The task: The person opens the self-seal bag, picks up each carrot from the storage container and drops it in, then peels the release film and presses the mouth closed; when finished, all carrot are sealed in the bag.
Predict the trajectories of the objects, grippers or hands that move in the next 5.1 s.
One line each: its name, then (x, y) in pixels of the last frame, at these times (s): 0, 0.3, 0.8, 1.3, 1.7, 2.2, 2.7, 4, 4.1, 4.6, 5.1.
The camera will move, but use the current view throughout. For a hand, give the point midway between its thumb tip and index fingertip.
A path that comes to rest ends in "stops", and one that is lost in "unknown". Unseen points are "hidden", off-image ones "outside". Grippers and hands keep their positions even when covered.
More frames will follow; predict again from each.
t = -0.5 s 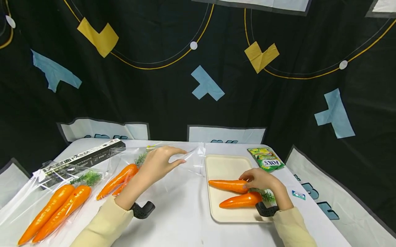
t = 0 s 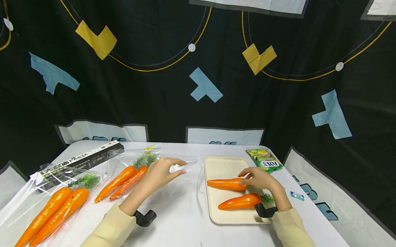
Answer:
orange carrot with green top: (230, 184) (229, 183) (230, 179) (231, 172) (233, 165) (222, 170) (207, 176) (205, 178) (207, 177) (208, 184) (203, 187)
left hand: (182, 168) (182, 168) (183, 170) (183, 169) (182, 168) (183, 168) (186, 170) (188, 168) (189, 168) (194, 178) (195, 181)
right hand: (234, 179) (232, 182) (234, 178) (236, 172) (239, 166) (228, 170) (214, 175) (212, 177) (213, 176) (213, 180) (209, 186)

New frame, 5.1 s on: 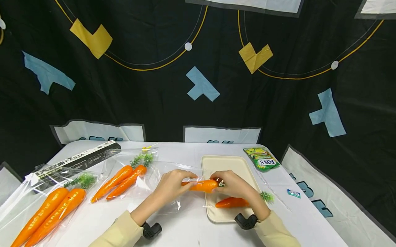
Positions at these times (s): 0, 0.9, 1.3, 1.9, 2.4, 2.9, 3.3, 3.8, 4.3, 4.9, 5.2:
orange carrot with green top: (200, 186) (198, 189) (197, 189) (192, 188) (191, 188) (190, 187) (188, 187) stops
right hand: (206, 185) (217, 187) (218, 186) (212, 182) (213, 179) (209, 179) (206, 180) (203, 182) (206, 180) (207, 181) (212, 180)

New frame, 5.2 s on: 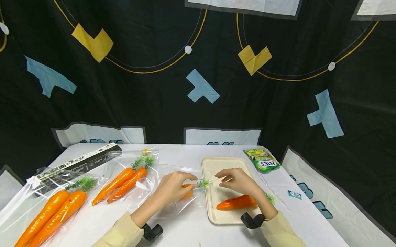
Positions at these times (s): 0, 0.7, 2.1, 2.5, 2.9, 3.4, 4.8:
orange carrot with green top: (238, 202) (239, 202) (228, 192) (212, 194) (203, 196) (198, 198) (196, 199)
right hand: (213, 181) (243, 197) (234, 192) (220, 193) (210, 193) (205, 195) (222, 193)

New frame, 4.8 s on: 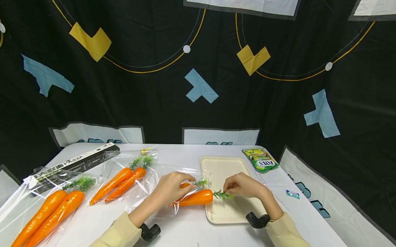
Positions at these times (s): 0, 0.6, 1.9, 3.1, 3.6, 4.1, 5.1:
clear self-seal plastic bag: (168, 189) (168, 190) (169, 190) (173, 193) (173, 193) (174, 193) (181, 184)
orange carrot with green top: (184, 187) (184, 187) (184, 187) (184, 187) (184, 187) (184, 187) (175, 192)
orange carrot with green top: (194, 198) (186, 200) (175, 205) (173, 204) (173, 204) (173, 204) (184, 200)
left hand: (191, 183) (191, 183) (191, 183) (191, 175) (189, 169) (193, 170) (185, 157)
right hand: (221, 193) (213, 190) (202, 195) (208, 209) (209, 209) (209, 208) (217, 183)

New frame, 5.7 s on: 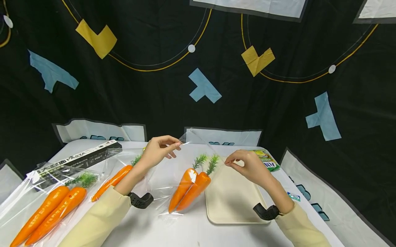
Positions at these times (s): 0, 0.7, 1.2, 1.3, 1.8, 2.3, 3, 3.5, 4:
clear self-seal plastic bag: (187, 174) (191, 165) (191, 163) (191, 163) (187, 167) (185, 171) stops
orange carrot with green top: (184, 187) (186, 178) (185, 176) (183, 176) (175, 180) (170, 184) stops
orange carrot with green top: (195, 190) (197, 181) (197, 179) (195, 180) (186, 184) (179, 192) stops
left hand: (176, 145) (167, 138) (166, 136) (167, 136) (172, 138) (176, 143) (181, 147) (179, 147) (176, 146)
right hand: (222, 164) (227, 151) (228, 150) (228, 153) (223, 157) (211, 145) (201, 140) (210, 141) (221, 146)

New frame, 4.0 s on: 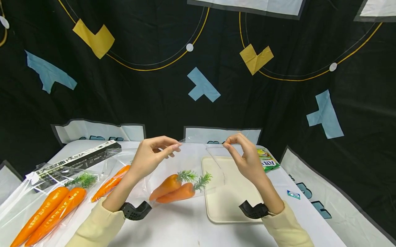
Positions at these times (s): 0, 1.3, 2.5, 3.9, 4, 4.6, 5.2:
clear self-seal plastic bag: (183, 172) (174, 168) (174, 167) (173, 165) (173, 164) (175, 166) (176, 167)
orange carrot with green top: (178, 193) (176, 189) (177, 186) (177, 184) (177, 183) (178, 186) (179, 186)
thin clear release film strip: (211, 152) (230, 160) (245, 172) (258, 180) (260, 179) (279, 172) (276, 165)
left hand: (174, 147) (161, 139) (159, 138) (157, 137) (158, 137) (161, 138) (163, 140)
right hand: (220, 146) (257, 165) (275, 175) (283, 176) (285, 175) (297, 162) (291, 148)

